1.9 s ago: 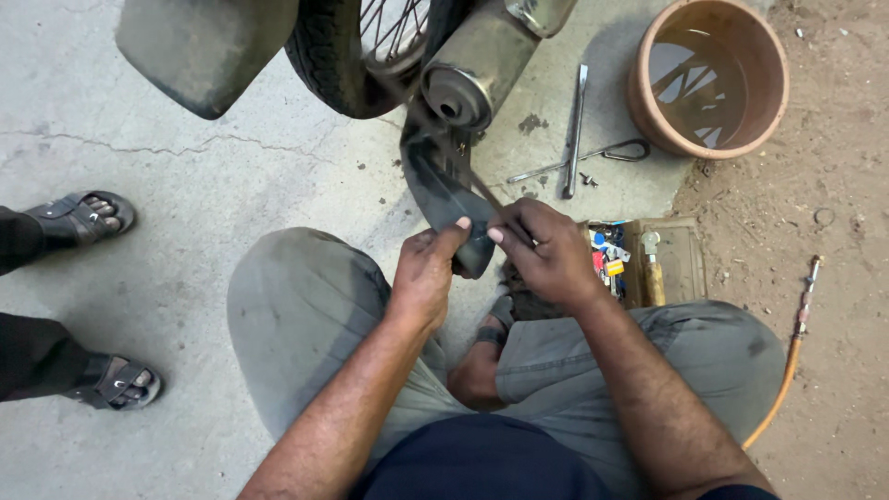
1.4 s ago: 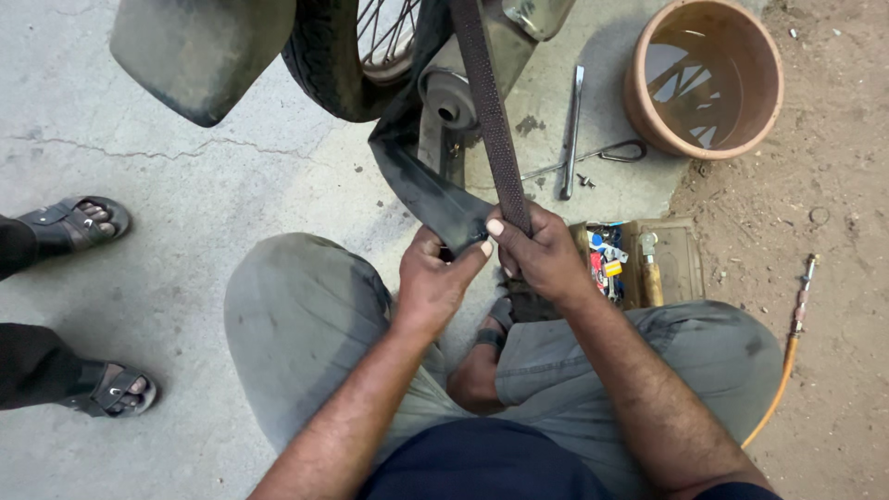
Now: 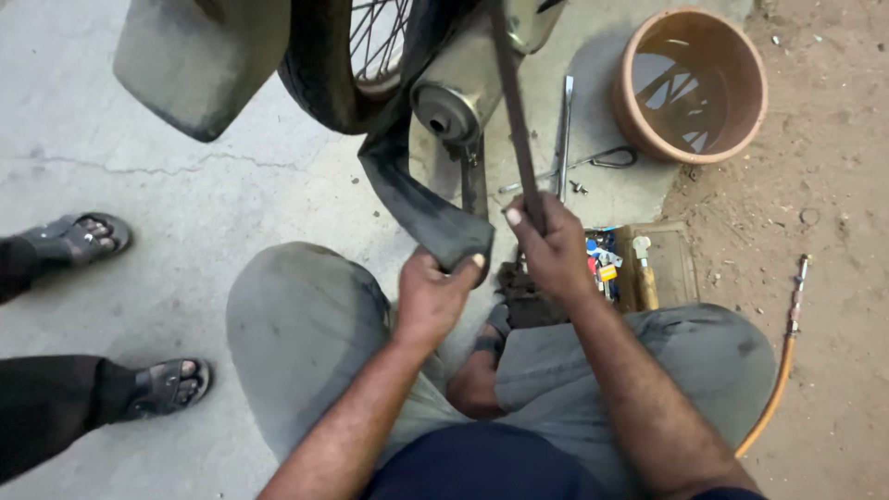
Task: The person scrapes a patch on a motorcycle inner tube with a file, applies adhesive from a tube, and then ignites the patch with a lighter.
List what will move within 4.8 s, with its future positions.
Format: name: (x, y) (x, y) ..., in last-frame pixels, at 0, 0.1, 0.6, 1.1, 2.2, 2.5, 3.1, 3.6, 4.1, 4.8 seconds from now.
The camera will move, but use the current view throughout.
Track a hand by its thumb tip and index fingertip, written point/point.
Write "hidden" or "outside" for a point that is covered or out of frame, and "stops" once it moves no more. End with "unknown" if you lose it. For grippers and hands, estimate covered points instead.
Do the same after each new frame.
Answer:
long flat metal file: (518, 118) (504, 120) (489, 210) (485, 242) (538, 198) (549, 193) (516, 262) stops
red and white adhesive tube: (592, 267) (592, 267) (592, 267) (592, 267) (592, 267) (592, 267) (593, 271) (594, 273) (627, 200) (477, 289)
left hand: (477, 262)/(472, 252) (461, 253)/(457, 239) (453, 250)/(445, 222) (464, 255)/(463, 227) (466, 260)/(462, 233) (420, 234)/(443, 232) (423, 244)/(448, 243) (438, 236)/(467, 248) (436, 229)/(462, 246) (436, 252)/(438, 236)
right hand: (515, 213)/(516, 215) (513, 223)/(516, 227) (536, 298)/(522, 302) (533, 344)/(537, 300) (526, 270)/(536, 271) (528, 223)/(550, 239) (563, 250)/(573, 255) (577, 292)/(595, 288) (635, 214)/(638, 209) (498, 248)/(494, 260)

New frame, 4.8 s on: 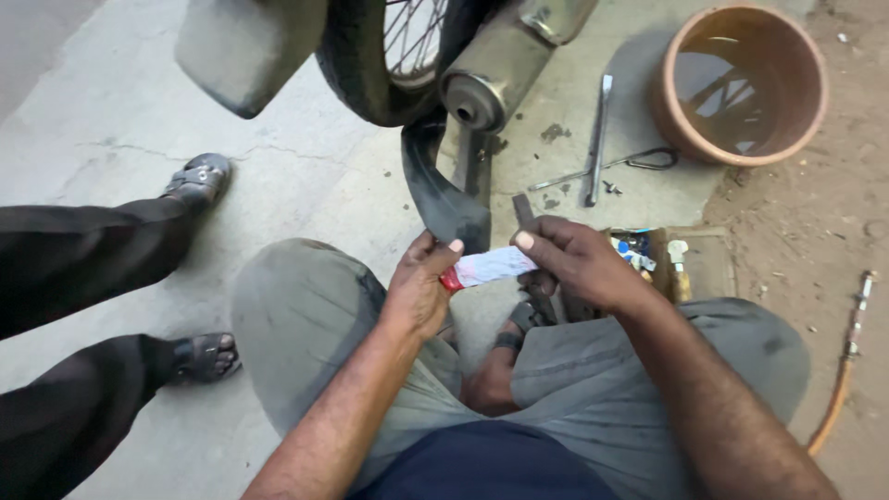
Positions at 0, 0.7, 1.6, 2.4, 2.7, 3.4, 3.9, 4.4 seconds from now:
black rubber inner tube: (432, 194) (434, 189) (438, 190) (438, 185) (442, 179) stops
red and white adhesive tube: (489, 267) (471, 259) (485, 274) (567, 188) (563, 162) (562, 171) stops
left hand: (460, 242)/(463, 227) (461, 235)/(464, 217) (472, 238)/(473, 222) (448, 207)/(461, 227) (464, 207)/(482, 226) (475, 214)/(495, 238) stops
right hand: (521, 239)/(516, 253) (532, 256)/(529, 241) (573, 214)/(546, 222) (586, 195)/(566, 192) (582, 160)/(569, 177) (568, 180)/(560, 183) stops

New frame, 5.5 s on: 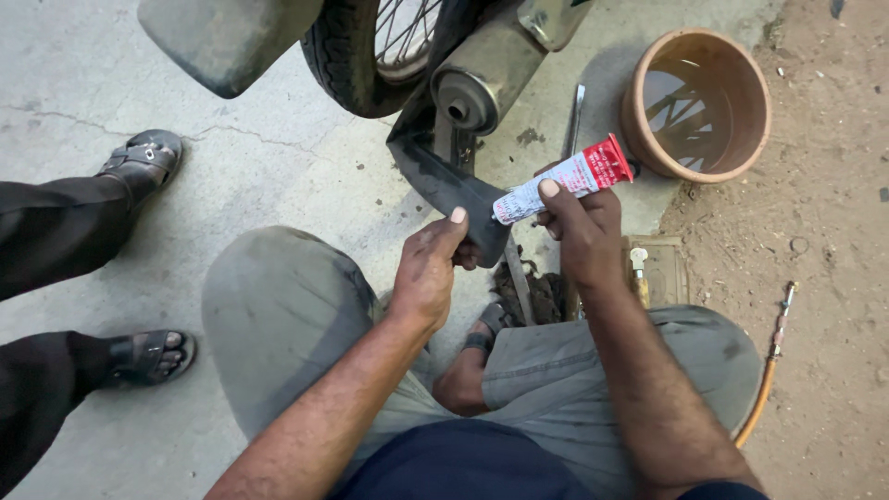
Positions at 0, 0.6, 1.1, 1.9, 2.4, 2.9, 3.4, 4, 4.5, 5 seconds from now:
right hand: (552, 186)/(542, 185) (587, 174)/(554, 182) (581, 175)/(550, 184) (589, 168)/(557, 178) (589, 171)/(556, 183) (586, 171)/(555, 183) (574, 170)/(545, 183) (589, 168)/(556, 179) (593, 170)/(558, 183) (577, 174)/(544, 186)

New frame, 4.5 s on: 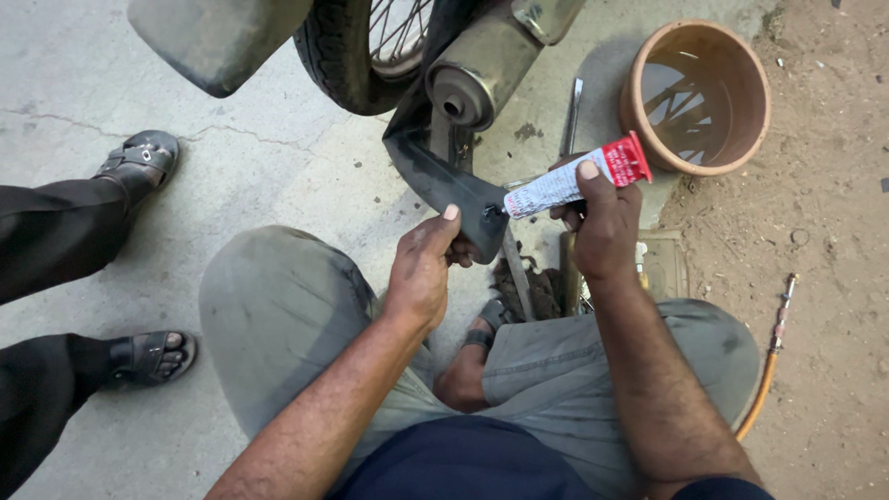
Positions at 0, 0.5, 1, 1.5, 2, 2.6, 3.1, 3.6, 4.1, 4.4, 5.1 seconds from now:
red and white adhesive tube: (576, 178) (561, 183) (562, 179) (564, 173) (616, 214) (449, 272) (448, 258) (463, 270) (472, 267) (478, 269) (606, 225)
left hand: (451, 213)/(469, 236) (450, 214)/(470, 234) (452, 214)/(471, 237) (448, 219)/(468, 236) (493, 260)/(476, 211) (478, 265)/(470, 218) (477, 266)/(474, 222) (496, 266)/(489, 231) (503, 268)/(492, 223) (506, 272)/(490, 226) (434, 213)/(445, 212)
right hand: (590, 165)/(556, 178) (574, 169)/(541, 181) (571, 167)/(539, 182) (581, 155)/(550, 169) (662, 206)/(619, 212) (499, 310)/(479, 321) (530, 251)/(523, 234) (483, 273)/(463, 231) (472, 273)/(462, 221) (475, 254)/(478, 216) (632, 197)/(633, 193)

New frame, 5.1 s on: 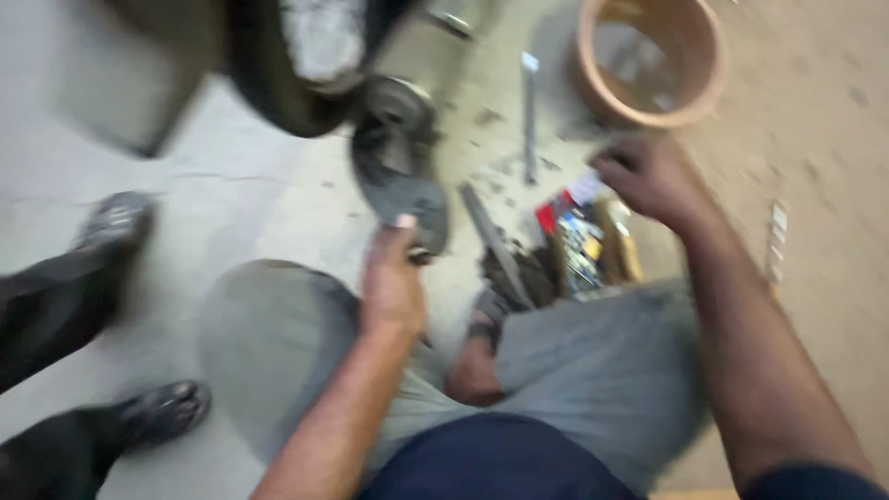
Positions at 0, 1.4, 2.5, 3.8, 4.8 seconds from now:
black rubber inner tube: (392, 192) (384, 186) (369, 185) (363, 190) (362, 188)
red and white adhesive tube: (572, 199) (572, 249) stops
small orange and white matchbox: hidden (566, 160) (445, 265) (442, 249) (437, 248)
left hand: (404, 220)/(417, 216) (432, 247)/(437, 226) (437, 255)/(408, 202) (428, 242)/(397, 206) (429, 242)/(395, 207)
right hand: (594, 165)/(596, 160) (557, 181)/(549, 151) (458, 292)/(460, 258) (461, 269)/(457, 257) (457, 269)/(458, 254)

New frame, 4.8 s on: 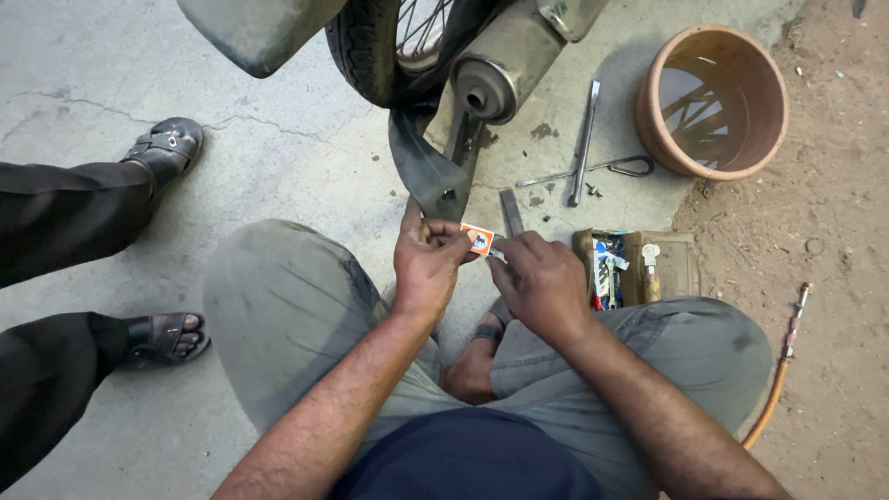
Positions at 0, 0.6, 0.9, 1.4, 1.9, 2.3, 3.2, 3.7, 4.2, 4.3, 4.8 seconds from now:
black rubber inner tube: (418, 165) (420, 166) (418, 164) (420, 162) (421, 162) (419, 159) (420, 162) (416, 166) (425, 178) stops
small orange and white matchbox: (476, 240) (479, 244) (476, 242) (477, 243) (475, 244) (475, 242) (452, 240) (433, 236) (441, 267) (436, 275) (436, 284)
left hand: (470, 232)/(444, 191) (470, 237)/(439, 188) (468, 236)/(439, 190) (469, 238)/(433, 183) (470, 234)/(433, 182) (467, 232)/(425, 182) (455, 219)/(447, 204) (429, 214)/(429, 186) (429, 253)/(404, 225) (420, 259)/(409, 237) (447, 245)/(447, 257)
right hand: (492, 265)/(498, 250) (494, 267)/(501, 260) (499, 268)/(504, 252) (494, 255)/(499, 242) (494, 256)/(494, 250) (513, 258)/(520, 249) (516, 207)/(510, 195) (459, 212)/(452, 210) (476, 225)/(470, 221) stops

